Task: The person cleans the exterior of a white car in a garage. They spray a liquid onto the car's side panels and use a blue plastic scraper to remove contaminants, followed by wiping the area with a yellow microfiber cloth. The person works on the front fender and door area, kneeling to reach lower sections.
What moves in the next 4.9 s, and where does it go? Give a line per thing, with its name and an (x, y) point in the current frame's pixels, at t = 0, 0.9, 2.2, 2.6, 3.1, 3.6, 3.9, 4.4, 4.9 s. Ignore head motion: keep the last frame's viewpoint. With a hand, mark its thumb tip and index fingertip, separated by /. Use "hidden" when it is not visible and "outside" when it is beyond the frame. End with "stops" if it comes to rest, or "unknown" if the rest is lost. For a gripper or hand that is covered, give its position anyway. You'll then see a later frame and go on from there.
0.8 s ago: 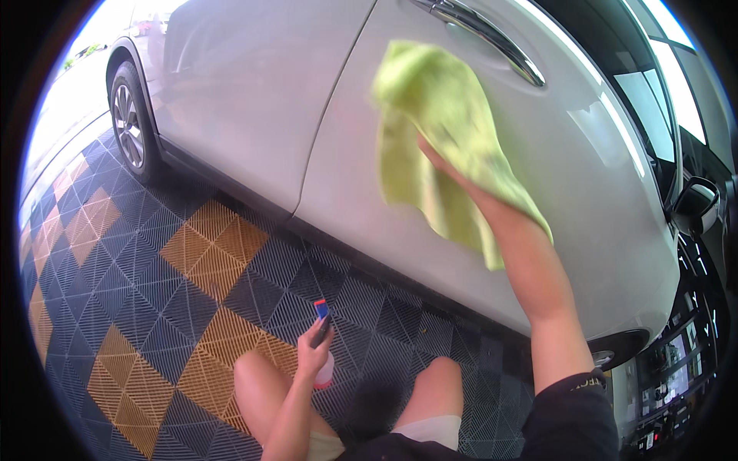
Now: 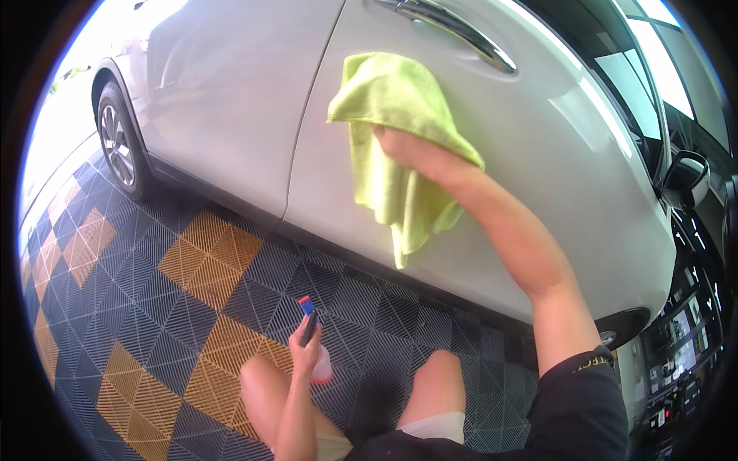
yellow microfiber cloth: (398, 133) (413, 180) (365, 140) (364, 128) (431, 132) (538, 179) (493, 84) (497, 78) (453, 70)
spray bottle with blue and red nozzle: (315, 343) (299, 343) (287, 340) (287, 344) (284, 343) (280, 341) (294, 344) (282, 341) (295, 340)
left hand: (319, 326)/(314, 314) (304, 325)/(299, 314) (289, 320)/(283, 311) (288, 327)/(284, 317) (287, 330)/(281, 318) (286, 323)/(285, 315) (293, 326)/(292, 321) (283, 324)/(281, 316) (298, 326)/(297, 317)
right hand: (391, 138)/(385, 117) (406, 163)/(396, 144) (354, 124)/(349, 116) (352, 127)/(348, 103) (405, 141)/(401, 128) (587, 132)/(587, 119) (480, 15)/outside (471, 12)/(484, 10) outside

